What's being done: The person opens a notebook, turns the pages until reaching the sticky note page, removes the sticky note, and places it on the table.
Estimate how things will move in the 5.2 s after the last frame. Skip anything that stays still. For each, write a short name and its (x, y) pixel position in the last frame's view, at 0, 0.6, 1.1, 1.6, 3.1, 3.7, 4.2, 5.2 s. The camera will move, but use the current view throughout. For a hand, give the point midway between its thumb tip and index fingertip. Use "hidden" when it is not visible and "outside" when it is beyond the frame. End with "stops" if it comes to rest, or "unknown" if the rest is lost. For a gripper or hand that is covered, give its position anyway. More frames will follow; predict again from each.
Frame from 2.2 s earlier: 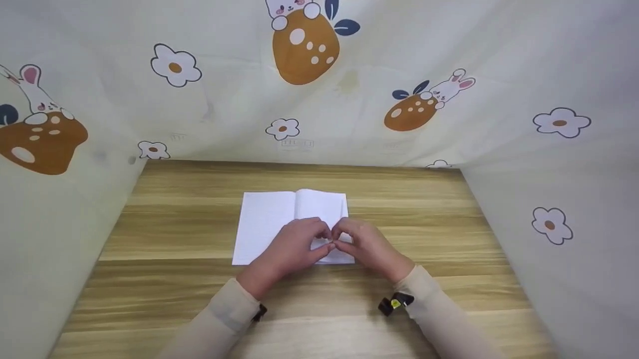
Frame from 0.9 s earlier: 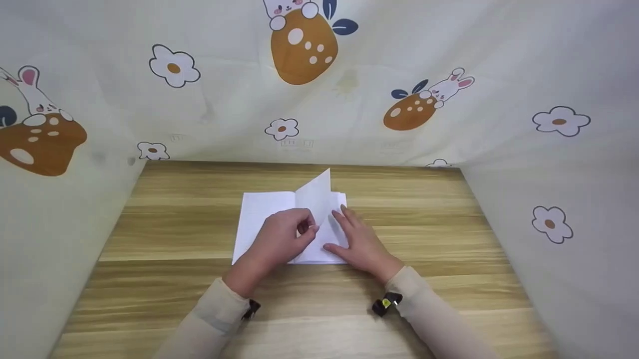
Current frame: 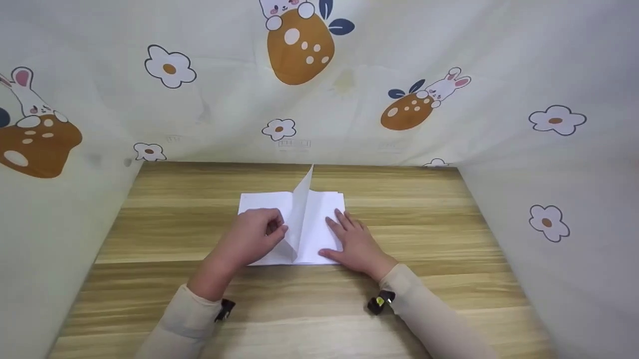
left hand: (281, 234) (264, 238) (250, 241) (236, 247) (219, 262) (277, 231) (282, 238) (282, 239)

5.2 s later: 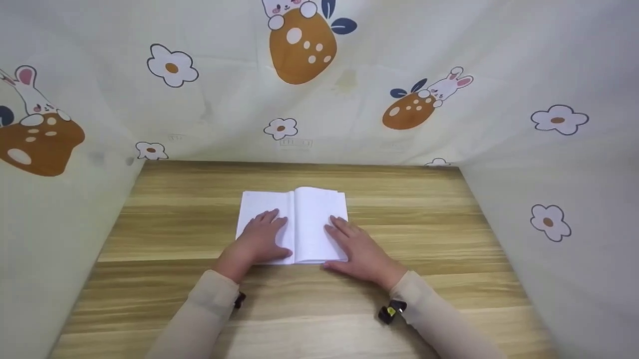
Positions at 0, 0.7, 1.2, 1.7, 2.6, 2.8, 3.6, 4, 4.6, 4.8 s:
left hand: (284, 238) (283, 238) (284, 238) (283, 238) (283, 238) (283, 239) (308, 232) (322, 240) (315, 236) (309, 233)
right hand: (321, 247) (323, 252) (324, 255) (329, 257) (328, 250) (327, 248) (323, 243) (322, 242) (329, 227) (333, 226)

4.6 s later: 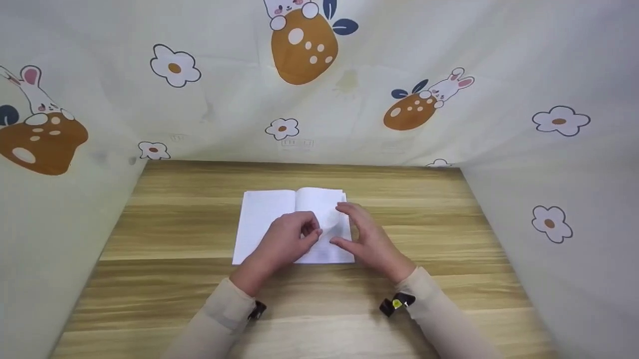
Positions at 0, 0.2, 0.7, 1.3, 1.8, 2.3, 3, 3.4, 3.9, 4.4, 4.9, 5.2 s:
left hand: (315, 236) (309, 233) (296, 230) (274, 234) (247, 245) (232, 261) (225, 265) (226, 261) (267, 226) (287, 236) stops
right hand: (329, 227) (334, 226) (328, 239) (328, 241) unknown

